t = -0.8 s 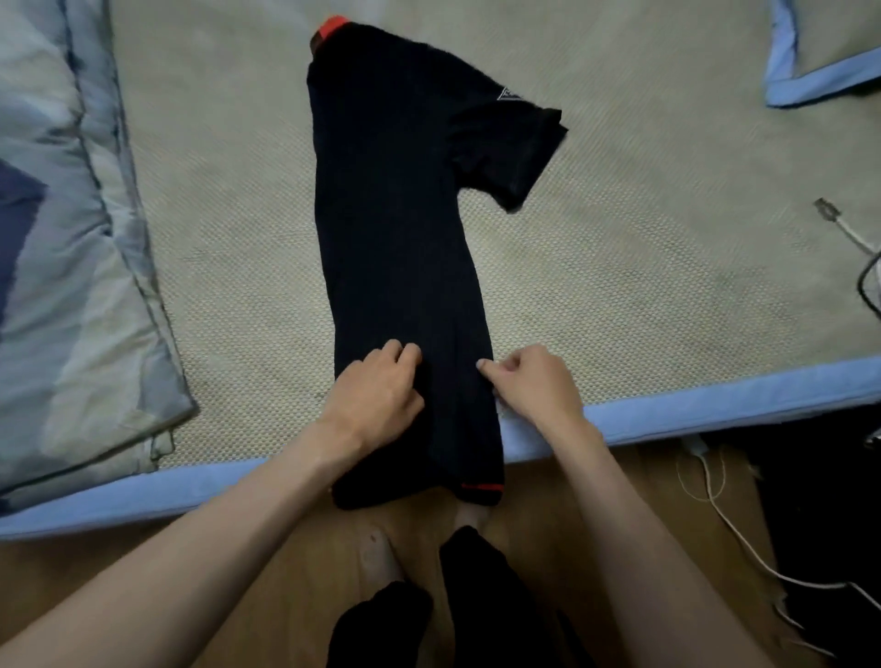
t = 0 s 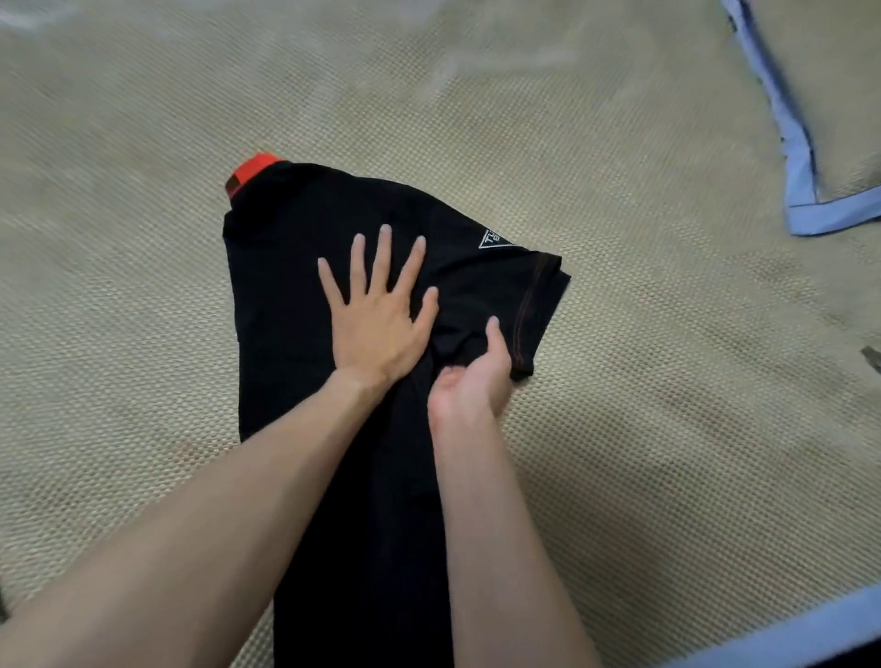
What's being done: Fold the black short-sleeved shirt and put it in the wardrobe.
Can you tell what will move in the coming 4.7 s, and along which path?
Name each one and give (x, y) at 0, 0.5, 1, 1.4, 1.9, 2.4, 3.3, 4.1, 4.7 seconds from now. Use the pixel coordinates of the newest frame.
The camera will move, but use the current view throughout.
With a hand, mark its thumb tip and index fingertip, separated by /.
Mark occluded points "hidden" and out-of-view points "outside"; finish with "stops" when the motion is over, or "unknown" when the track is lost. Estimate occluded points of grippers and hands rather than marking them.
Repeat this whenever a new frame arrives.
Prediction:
black short-sleeved shirt: (385, 399) (367, 379) (345, 403) (328, 350) (305, 496) (352, 502) (376, 608) (366, 652) hidden
left hand: (429, 291)/(413, 242) (366, 256)/(357, 205) (246, 235)/(208, 226) (214, 115)/(200, 75) (185, 560)/(236, 482) (267, 405)/(237, 340) outside (310, 619)/(300, 596) unknown
right hand: (479, 315)/(470, 326) (457, 266)/(457, 232) (368, 254)/(392, 257) (337, 142)/(337, 136) (422, 453)/(382, 415) (394, 333)/(423, 288) outside (472, 628)/(457, 591) unknown

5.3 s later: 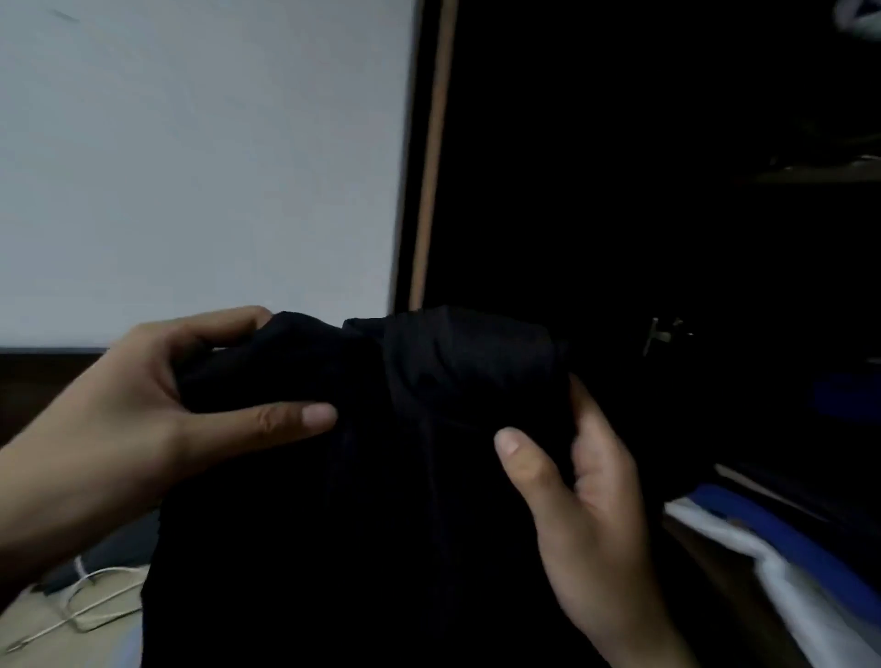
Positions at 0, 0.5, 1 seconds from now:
black short-sleeved shirt: (365, 489) (782, 459) outside
left hand: (314, 426)/(319, 372) (744, 391)/(720, 371) (860, 318)/(803, 291)
right hand: (500, 421)/(497, 353) (880, 446)/outside outside

